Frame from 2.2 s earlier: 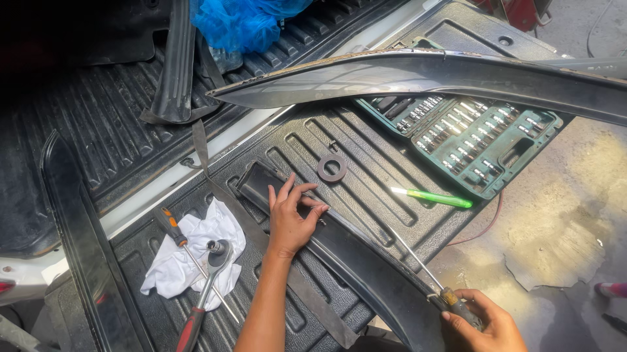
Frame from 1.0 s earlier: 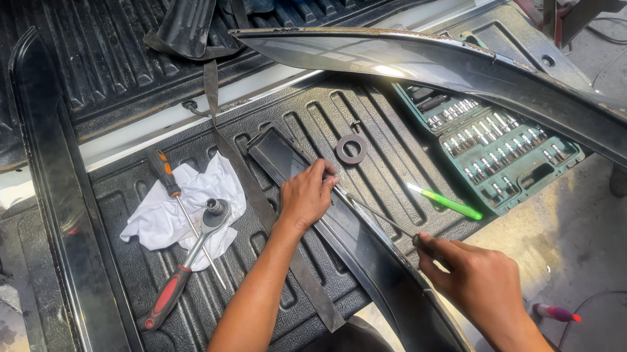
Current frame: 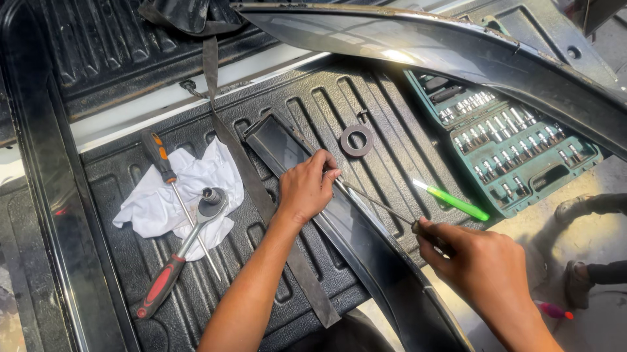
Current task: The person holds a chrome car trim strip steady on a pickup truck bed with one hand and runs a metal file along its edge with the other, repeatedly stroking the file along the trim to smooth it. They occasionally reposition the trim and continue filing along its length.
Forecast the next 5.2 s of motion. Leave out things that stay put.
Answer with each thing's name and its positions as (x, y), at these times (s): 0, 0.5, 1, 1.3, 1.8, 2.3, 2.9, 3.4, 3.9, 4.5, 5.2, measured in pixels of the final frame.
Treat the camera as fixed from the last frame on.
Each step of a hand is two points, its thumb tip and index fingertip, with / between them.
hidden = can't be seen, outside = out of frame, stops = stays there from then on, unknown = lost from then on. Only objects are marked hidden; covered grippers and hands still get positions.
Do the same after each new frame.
black window visor trim with chrome edge: (374, 254) (373, 255) (375, 253) (375, 252) (377, 251) (377, 252) (379, 249) (378, 250) (382, 250) (380, 245) (378, 241)
thin metal file tool with dark and yellow handle: (404, 219) (403, 219) (406, 212) (402, 216) (411, 229) (414, 225) (411, 220) (407, 223) (405, 222) (406, 212) (451, 256)
left hand: (337, 170)/(329, 167) (337, 170)/(329, 167) (338, 170)/(332, 165) (339, 168)/(331, 164) (338, 167)/(334, 163) (337, 167)/(332, 162) (340, 167)/(334, 164) (339, 167)/(332, 163) (336, 167)/(329, 164) (333, 167)/(324, 162) (320, 162)/(319, 155)
right hand: (424, 243)/(425, 229) (417, 245)/(423, 230) (425, 233)/(428, 221) (412, 232)/(418, 216) (423, 246)/(429, 232) (426, 238)/(429, 224) (424, 237)/(432, 227) (418, 236)/(423, 223) (416, 236)/(423, 225) (412, 222)/(415, 209) (453, 287)/(468, 274)

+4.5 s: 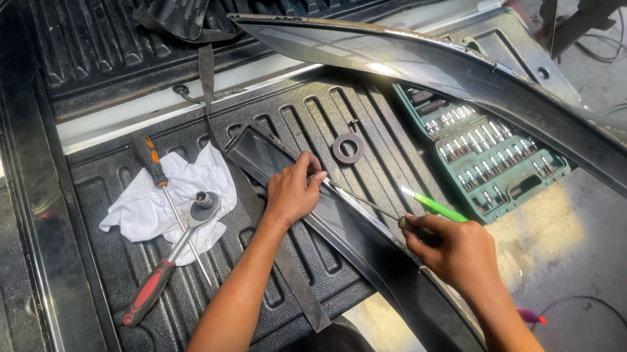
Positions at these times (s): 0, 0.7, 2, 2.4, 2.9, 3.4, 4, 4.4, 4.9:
black window visor trim with chrome edge: (368, 250) (367, 246) (357, 263) (359, 265) (360, 264) stops
thin metal file tool with dark and yellow handle: (394, 218) (435, 261) (437, 282) (392, 260) (386, 255) (377, 245) (382, 247) stops
left hand: (324, 174)/(315, 169) (311, 168)/(310, 162) (318, 184)/(310, 179) (322, 183)/(313, 180) (324, 182)/(316, 181) (325, 183)/(318, 183) (324, 179)/(317, 179) stops
right hand: (400, 227)/(403, 215) (438, 291)/(451, 278) (436, 315)/(449, 303) (404, 284)/(409, 261) (395, 275)/(399, 255) (389, 269)/(391, 250) (393, 266)/(396, 249) (387, 267)/(391, 249) (392, 273)/(397, 256)

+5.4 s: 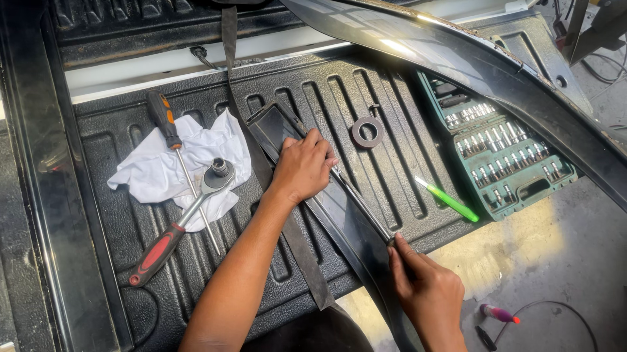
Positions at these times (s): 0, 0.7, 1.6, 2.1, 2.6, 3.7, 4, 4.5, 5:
thin metal file tool with dark and yellow handle: (384, 233) (388, 237) (390, 232) (387, 229) (395, 228) (398, 206) (397, 204) (393, 225) (383, 219)
right hand: (392, 254)/(398, 239) (396, 257)/(402, 240) (398, 251)/(403, 233) (398, 251)/(402, 236) (406, 247)/(409, 230) (418, 227)/(420, 214) (415, 223)/(417, 209) (405, 241)/(409, 227) (396, 238)/(400, 225)

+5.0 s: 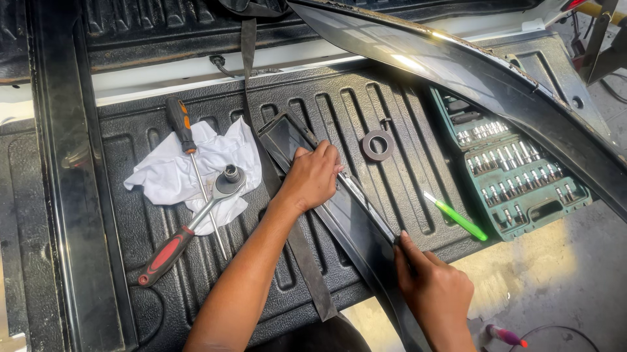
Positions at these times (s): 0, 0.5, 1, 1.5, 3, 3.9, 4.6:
black window visor trim with chrome edge: (370, 252) (371, 252) (367, 253) (367, 252) (372, 250) (360, 244) (377, 244)
left hand: (338, 166)/(333, 165) (339, 166)/(333, 165) (334, 164)/(332, 162) (336, 163)/(330, 160) (346, 163)/(336, 162) (330, 155)/(315, 153) (344, 159)/(329, 154)
right hand: (402, 252)/(407, 239) (397, 254)/(403, 241) (397, 255)/(402, 241) (406, 246)/(409, 231) (402, 252)/(413, 232) (400, 249)/(402, 222) (414, 251)/(414, 229)

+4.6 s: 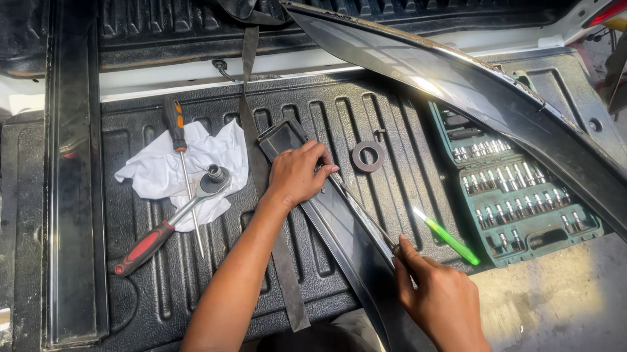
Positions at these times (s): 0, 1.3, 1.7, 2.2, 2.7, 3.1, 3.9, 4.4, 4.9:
black window visor trim with chrome edge: (364, 258) (372, 260) (375, 257) (378, 256) stops
thin metal file tool with dark and yellow handle: (388, 242) (408, 243) (408, 231) (401, 231) (407, 227) (405, 215) (406, 222) (414, 225) (415, 229)
left hand: (337, 168)/(323, 163) (345, 167)/(332, 163) (346, 166)/(332, 161) (345, 163)/(333, 159) (344, 161)/(333, 159) (343, 157)/(330, 152) stops
right hand: (400, 269)/(402, 245) (419, 266)/(420, 240) (422, 255)/(426, 232) (415, 255)/(416, 235) (422, 252)/(426, 230) (420, 237)/(424, 216) (420, 245)/(423, 222) (429, 251)/(433, 225) (428, 248)/(429, 223)

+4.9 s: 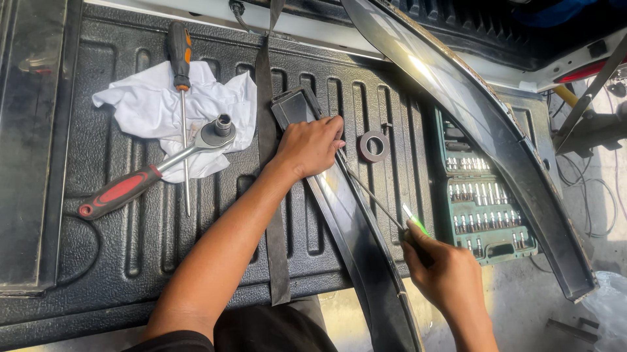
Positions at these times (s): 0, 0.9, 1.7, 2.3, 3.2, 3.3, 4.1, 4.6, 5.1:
black window visor trim with chrome edge: (360, 242) (362, 243) (364, 241) (368, 243) (350, 249) (348, 244) (344, 244) (342, 239) (346, 236)
thin metal file tool with dark and yellow handle: (397, 224) (394, 215) (394, 212) (390, 216) (398, 284) (387, 285) (395, 269) (371, 223) (381, 217)
left hand: (342, 143)/(332, 135) (343, 143)/(335, 134) (344, 142)/(336, 133) (341, 143)/(333, 135) (327, 155)/(319, 142) (325, 152)/(316, 140) (327, 113)/(316, 116) (333, 118)/(323, 119) (336, 120)/(325, 121)
right hand: (406, 243)/(411, 221) (406, 239)/(413, 221) (405, 235)/(412, 217) (402, 240)/(411, 220) (393, 311)/(403, 303) (382, 313)/(393, 301) (391, 295)/(402, 283) (374, 246)/(380, 226) (387, 238)/(388, 223)

